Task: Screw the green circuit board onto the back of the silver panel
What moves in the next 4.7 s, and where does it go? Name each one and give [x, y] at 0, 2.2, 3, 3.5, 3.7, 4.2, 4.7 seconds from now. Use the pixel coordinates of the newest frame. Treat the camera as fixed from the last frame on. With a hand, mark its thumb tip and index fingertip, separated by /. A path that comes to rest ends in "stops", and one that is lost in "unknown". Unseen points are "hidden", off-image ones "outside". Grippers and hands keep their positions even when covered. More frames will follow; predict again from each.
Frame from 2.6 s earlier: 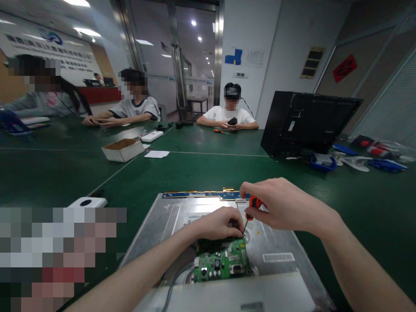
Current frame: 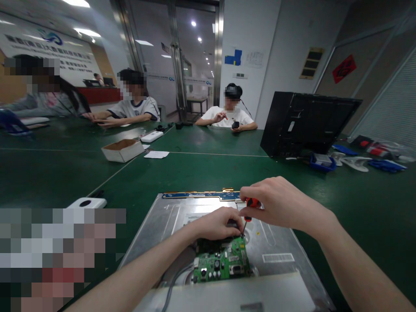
orange and black screwdriver: [250, 211] [274, 187] [272, 188] [280, 197] [291, 205] [283, 209] [284, 235]
right hand: [243, 210]/[248, 207] [272, 192]/[268, 184] [270, 192]/[266, 184] [279, 202]/[272, 192] [289, 212]/[281, 200] [282, 217]/[272, 206] [284, 238]/[273, 229]

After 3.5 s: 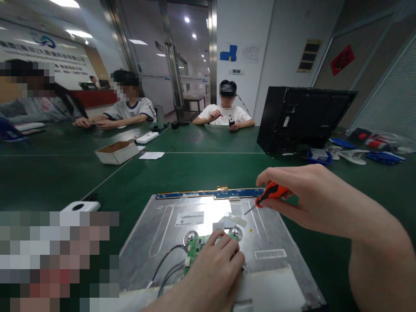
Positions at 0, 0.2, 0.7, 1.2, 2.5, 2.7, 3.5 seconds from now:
orange and black screwdriver: [266, 195] [278, 203] [269, 207] [269, 233] [251, 262] [249, 261] [248, 259]
left hand: [239, 276]/[241, 275] [241, 276]/[242, 274] [240, 276]/[242, 277] [241, 273]/[244, 275] [240, 269]/[248, 267] stops
right hand: [266, 201]/[259, 190] [275, 210]/[267, 198] [269, 215]/[258, 205] [269, 237]/[259, 228] [257, 270]/[246, 272] [257, 267]/[245, 270] [252, 269]/[240, 259]

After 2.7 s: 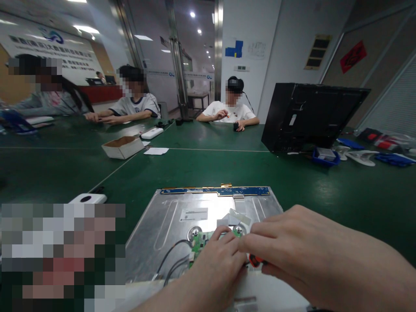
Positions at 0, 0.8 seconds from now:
left hand: [244, 265]/[251, 264] [244, 275]/[252, 265]
right hand: [263, 265]/[251, 267] [258, 267]/[246, 256]

